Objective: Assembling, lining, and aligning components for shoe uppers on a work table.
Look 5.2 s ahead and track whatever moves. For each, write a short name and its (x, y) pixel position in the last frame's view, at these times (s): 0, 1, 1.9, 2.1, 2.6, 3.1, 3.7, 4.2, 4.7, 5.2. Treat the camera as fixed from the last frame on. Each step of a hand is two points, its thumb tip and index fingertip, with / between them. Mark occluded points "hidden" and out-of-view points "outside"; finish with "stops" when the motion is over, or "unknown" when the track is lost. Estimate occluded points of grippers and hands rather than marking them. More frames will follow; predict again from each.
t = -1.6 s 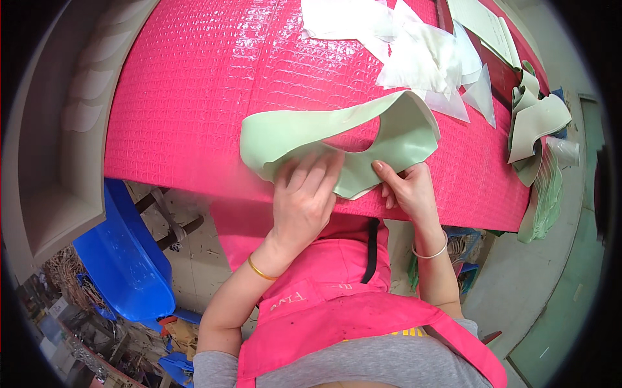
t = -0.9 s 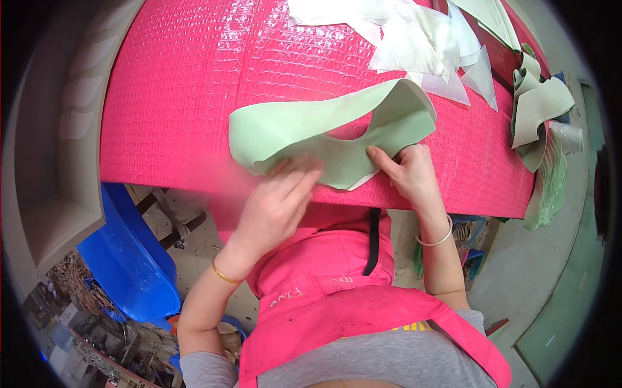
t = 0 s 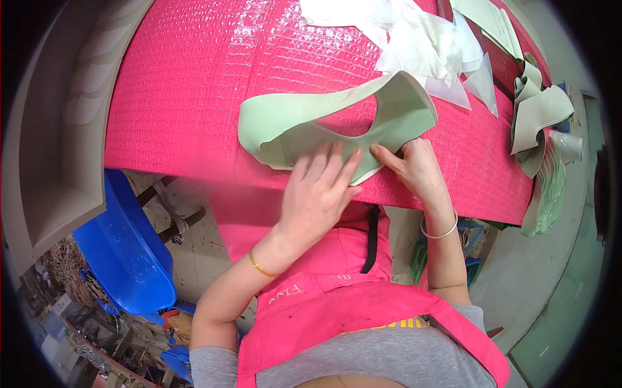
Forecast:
mint green shoe upper: (369, 144) (369, 140) (349, 136) (343, 134) (354, 146) (356, 143) (286, 48) (196, 89) (274, 118) (338, 85)
left hand: (349, 192)/(354, 151) (361, 200)/(366, 163) (259, 187)/(270, 173) (253, 189)/(258, 177) (310, 164)/(328, 143) (343, 179)/(355, 163) (256, 108)/(266, 76) (161, 96)/(177, 86) (243, 38)/(253, 44) (280, 40)/(298, 40)
right hand: (377, 150)/(386, 147) (415, 125)/(431, 125) (336, 216)/(326, 167) (278, 203)/(268, 151) (392, 149)/(379, 113) (394, 113)/(371, 94) (364, 120)/(369, 70) (203, 132)/(238, 137) (285, 166)/(305, 172) (403, 113)/(407, 77)

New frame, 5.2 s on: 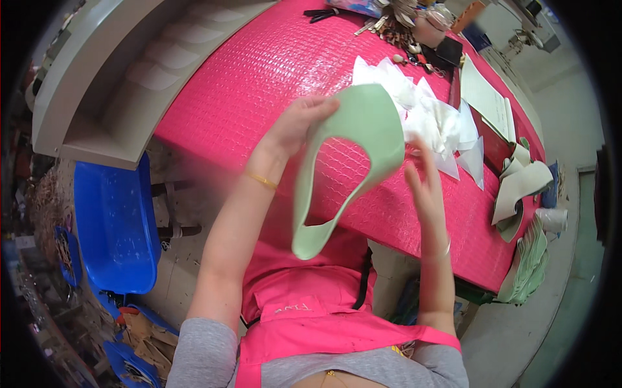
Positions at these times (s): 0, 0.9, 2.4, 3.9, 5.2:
mint green shoe upper: (362, 141) (382, 156) (299, 167) (581, 223) (544, 272)
left hand: (334, 99)/(344, 103) (346, 203)/(343, 208) (275, 92)/(294, 113) (328, 189)/(338, 176) (517, 197)/(532, 176)
right hand: (401, 166)/(408, 144) (395, 108)/(394, 122) (372, 216)/(374, 214) (559, 227)/(557, 233) (540, 188)/(545, 191)

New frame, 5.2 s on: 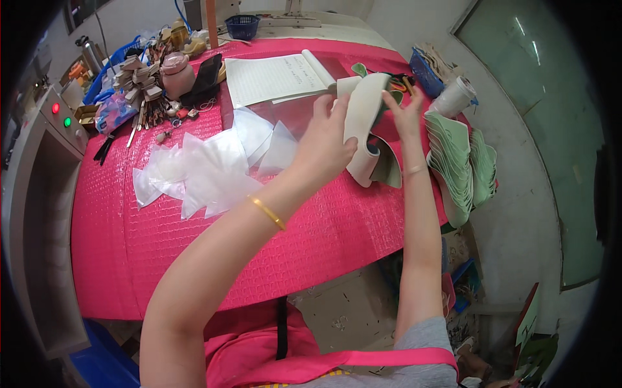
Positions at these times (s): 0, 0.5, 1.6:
bunch of cream and teal shoe uppers: (367, 126) (340, 162) (355, 158)
left hand: (348, 140)/(347, 100) (293, 139)/(305, 126) (150, 288)/(149, 285)
right hand: (388, 93)/(401, 87) (348, 118)/(331, 118) (384, 149)/(358, 135)

